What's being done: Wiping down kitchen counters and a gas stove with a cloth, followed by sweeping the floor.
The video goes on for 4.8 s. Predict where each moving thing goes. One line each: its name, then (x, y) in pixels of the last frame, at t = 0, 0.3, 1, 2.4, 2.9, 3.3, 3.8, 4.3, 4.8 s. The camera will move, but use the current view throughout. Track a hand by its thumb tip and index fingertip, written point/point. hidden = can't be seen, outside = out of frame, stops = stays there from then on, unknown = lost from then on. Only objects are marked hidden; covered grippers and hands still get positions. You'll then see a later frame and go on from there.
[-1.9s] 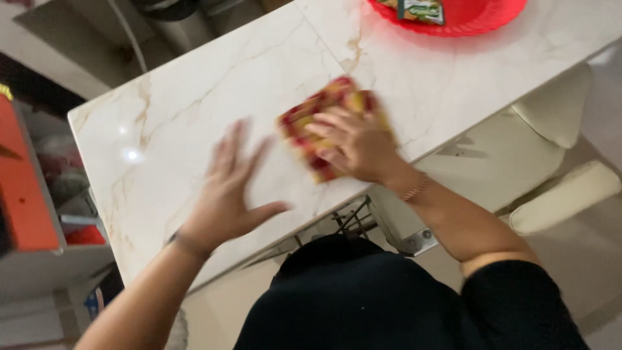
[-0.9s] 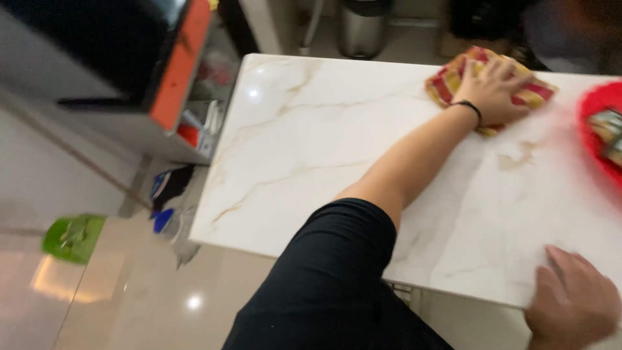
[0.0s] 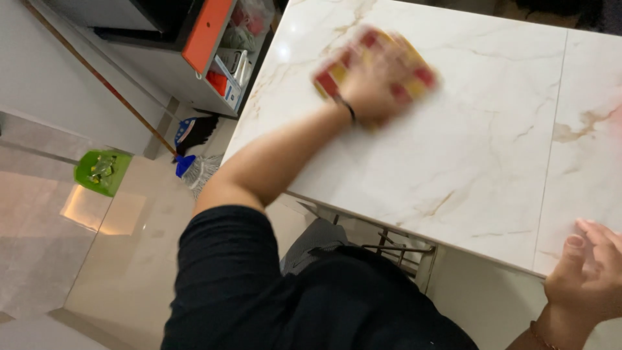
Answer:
red and yellow checked cloth: (375, 78) (351, 121) (418, 131) (540, 195) outside outside (337, 180) (554, 236) outside
left hand: (406, 104)/(415, 58) (382, 152)/(395, 111) (440, 180)/(469, 142) (392, 121)/(403, 95) unknown
right hand: (575, 247)/(578, 232) (579, 249)/(581, 238) (586, 250)/(583, 242) (488, 207)/(533, 161) outside outside (308, 185)/(328, 162) (532, 222)/(558, 217) outside

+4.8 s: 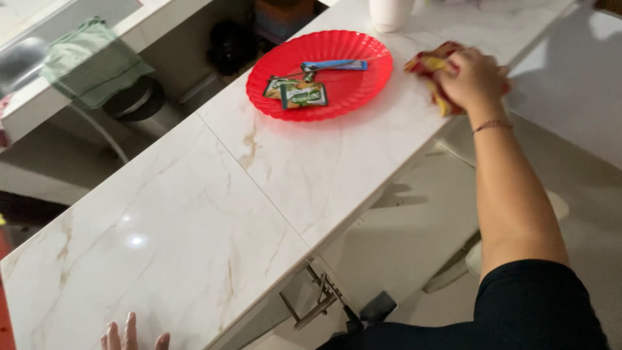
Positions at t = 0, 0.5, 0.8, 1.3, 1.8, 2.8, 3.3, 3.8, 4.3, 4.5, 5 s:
red and yellow checked cloth: (455, 78) (467, 49) (432, 105) (232, 307) (271, 287) hidden hidden outside (94, 283) (72, 258) (34, 253)
left hand: (163, 328)/(130, 317) (174, 324)/(148, 311) (190, 329)/(163, 314) (194, 349)/(164, 319) (199, 349)/(164, 322) (198, 328)/(161, 311) outside/(166, 347) outside outside outside outside
right hand: (438, 74)/(447, 70) (445, 49)/(460, 36) (414, 105)/(423, 87) (219, 319)/(239, 289) (261, 287)/(297, 262) unknown

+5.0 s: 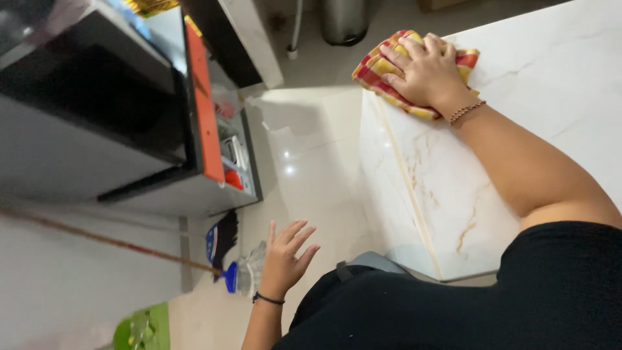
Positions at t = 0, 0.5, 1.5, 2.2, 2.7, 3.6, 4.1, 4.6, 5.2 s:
red and yellow checked cloth: (413, 74) (529, 78) outside (559, 77) outside outside outside outside outside
left hand: (316, 247)/(312, 228) (252, 187)/(252, 170) (367, 71)/(393, 46) (362, 2)/outside outside outside outside outside outside
right hand: (386, 76)/(386, 46) (509, 49)/(526, 68) outside (553, 55)/(574, 47) outside outside (577, 31)/(587, 43) (552, 59)/(554, 75) (515, 38)/(533, 48)

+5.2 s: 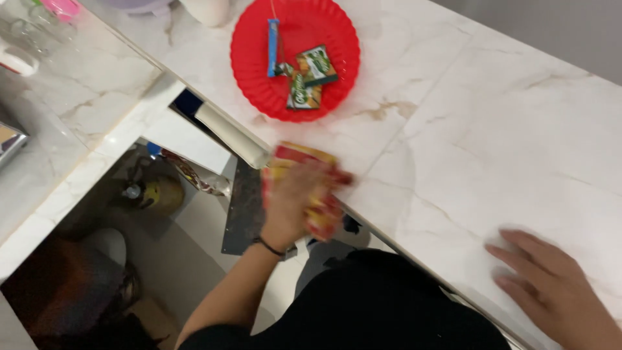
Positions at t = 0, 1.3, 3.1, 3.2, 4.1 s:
red and yellow checked cloth: (304, 189) (544, 72) (508, 207) (502, 215) (450, 278)
left hand: (328, 207)/(328, 169) (563, 95)/(586, 66) (331, 186)/(344, 151) (333, 186)/(342, 143) (347, 197)/(360, 163)
right hand: (502, 277)/(495, 250) (490, 276)/(489, 254) (468, 201)/(512, 177) unknown

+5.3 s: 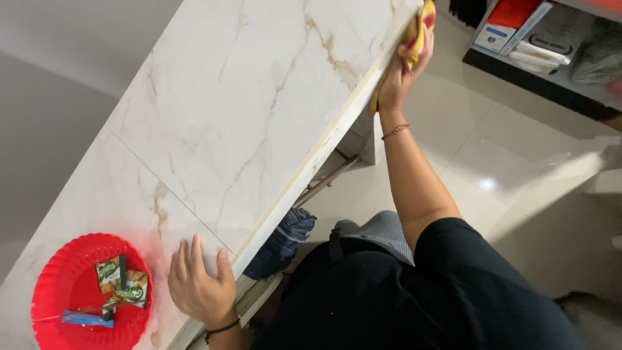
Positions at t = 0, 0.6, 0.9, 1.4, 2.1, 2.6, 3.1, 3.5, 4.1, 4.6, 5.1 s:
red and yellow checked cloth: (412, 47) (389, 25) (286, 156) (347, 91) outside (341, 17) outside outside (144, 42) (222, 24) (174, 13)
left hand: (223, 247)/(195, 235) (222, 247)/(195, 236) (222, 252)/(196, 238) (319, 122)/(279, 99) (325, 87)/(283, 85) (322, 66)/(287, 76) outside/(319, 12) outside/(316, 12) outside/(316, 17) outside/(309, 15) outside
right hand: (400, 49)/(422, 31) (365, 62)/(379, 38) (280, 196)/(249, 183) (358, 132)/(322, 124) (370, 20)/(337, 20) (378, 32)/(352, 49) outside outside (180, 57)/(158, 76) (259, 12)/(261, 28) outside/(211, 7)

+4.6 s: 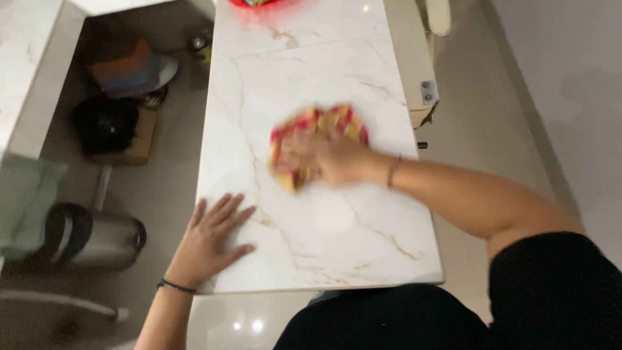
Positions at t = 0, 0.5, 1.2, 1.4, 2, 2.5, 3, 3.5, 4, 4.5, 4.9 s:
red and yellow checked cloth: (317, 146) (383, 125) (401, 146) (404, 150) (388, 10) (415, 92) (398, 30) (395, 159) (361, 247) (309, 160) (277, 106)
left hand: (256, 246)/(253, 205) (415, 258)/(382, 214) (415, 241)/(375, 205) (416, 243)/(378, 209) (411, 245)/(376, 212) (405, 246)/(374, 211) (409, 244)/(378, 214) (413, 287)/(374, 258) outside outside outside
right hand: (303, 182)/(280, 166) (373, 170)/(349, 153) (385, 163)/(374, 155) (403, 148)/(387, 148) (388, 23)/(384, 3) (411, 116)/(410, 82) (370, 37)/(371, 40) (389, 210)/(358, 188) (345, 282)/(314, 274) unknown

